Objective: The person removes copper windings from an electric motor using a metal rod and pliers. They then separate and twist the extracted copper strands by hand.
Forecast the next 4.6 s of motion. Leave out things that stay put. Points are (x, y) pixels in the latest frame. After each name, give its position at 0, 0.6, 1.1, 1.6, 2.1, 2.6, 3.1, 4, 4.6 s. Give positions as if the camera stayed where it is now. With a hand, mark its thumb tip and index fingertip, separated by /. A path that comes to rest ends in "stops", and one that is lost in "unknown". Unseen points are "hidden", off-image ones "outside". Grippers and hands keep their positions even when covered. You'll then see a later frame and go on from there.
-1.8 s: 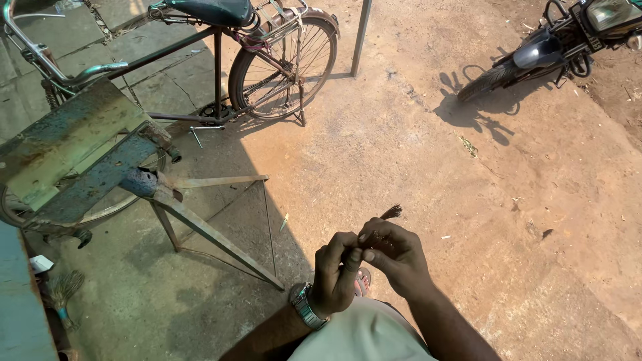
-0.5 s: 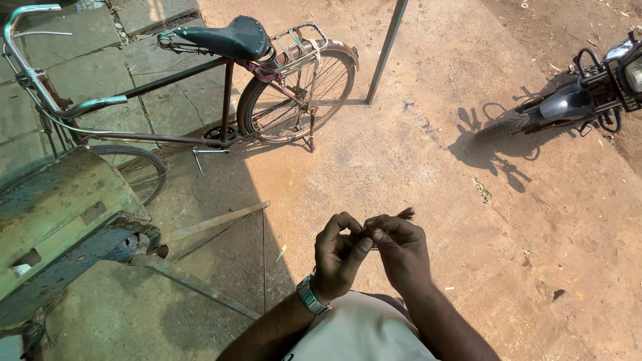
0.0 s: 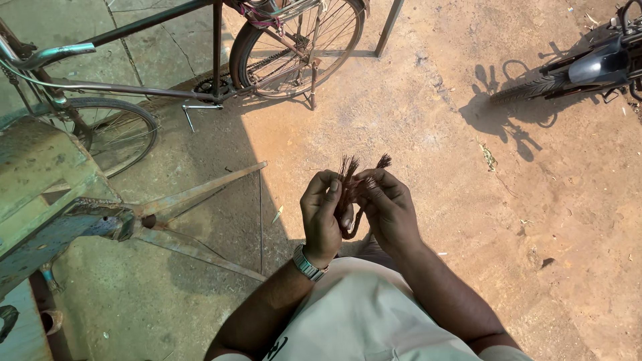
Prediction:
bent bundle of copper wire strands: (349, 196) (352, 190) (358, 191) (398, 184) (407, 173) (408, 172) (409, 174) (402, 177) (409, 183)
left hand: (334, 177)/(343, 181) (350, 193)/(352, 186) (363, 193)/(362, 189) (406, 187)/(398, 188) (407, 173)/(407, 177) (410, 179)/(406, 182) (404, 177)/(404, 176) (403, 178)/(401, 177) (416, 189)/(416, 188)
right hand: (370, 178)/(361, 172) (359, 190)/(364, 158) (373, 191)/(388, 150) (410, 180)/(407, 179) (423, 175)/(407, 164) (414, 170)/(406, 165) (413, 179)/(409, 168) (420, 176)/(406, 163) (414, 181)/(415, 180)

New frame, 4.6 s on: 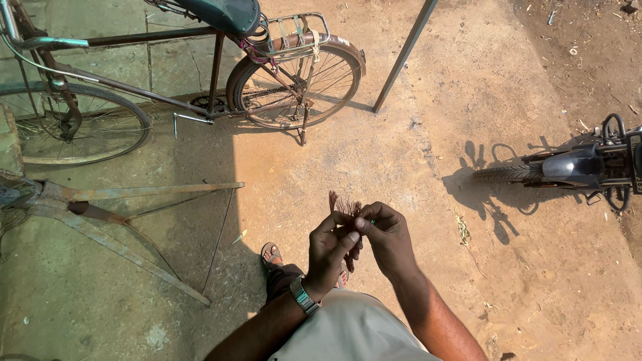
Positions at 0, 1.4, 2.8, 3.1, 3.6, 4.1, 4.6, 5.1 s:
bent bundle of copper wire strands: (350, 223) (324, 211) (288, 234) (236, 275) outside outside outside outside
left hand: (354, 229)/(355, 228) (336, 213)/(333, 208) (299, 235)/(298, 233) (249, 277)/(246, 272) outside outside outside outside
right hand: (357, 221)/(359, 219) (367, 201)/(355, 198) (315, 226)/(313, 225) (270, 254)/(267, 246) (147, 343)/(141, 335) outside outside outside

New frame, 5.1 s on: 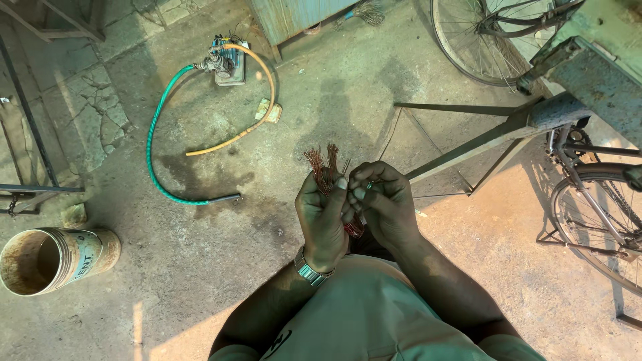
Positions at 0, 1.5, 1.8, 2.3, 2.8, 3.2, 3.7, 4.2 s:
bent bundle of copper wire strands: (333, 186) (271, 51) (265, 37) (276, 21) outside outside outside outside
left hand: (342, 180)/(342, 178) (279, 46)/(281, 44) (275, 31)/(277, 30) (287, 19)/(289, 19) outside outside outside outside
right hand: (360, 191)/(360, 178) (294, 49)/(292, 47) (295, 40)/(294, 38) (300, 19)/(300, 9) outside outside outside outside

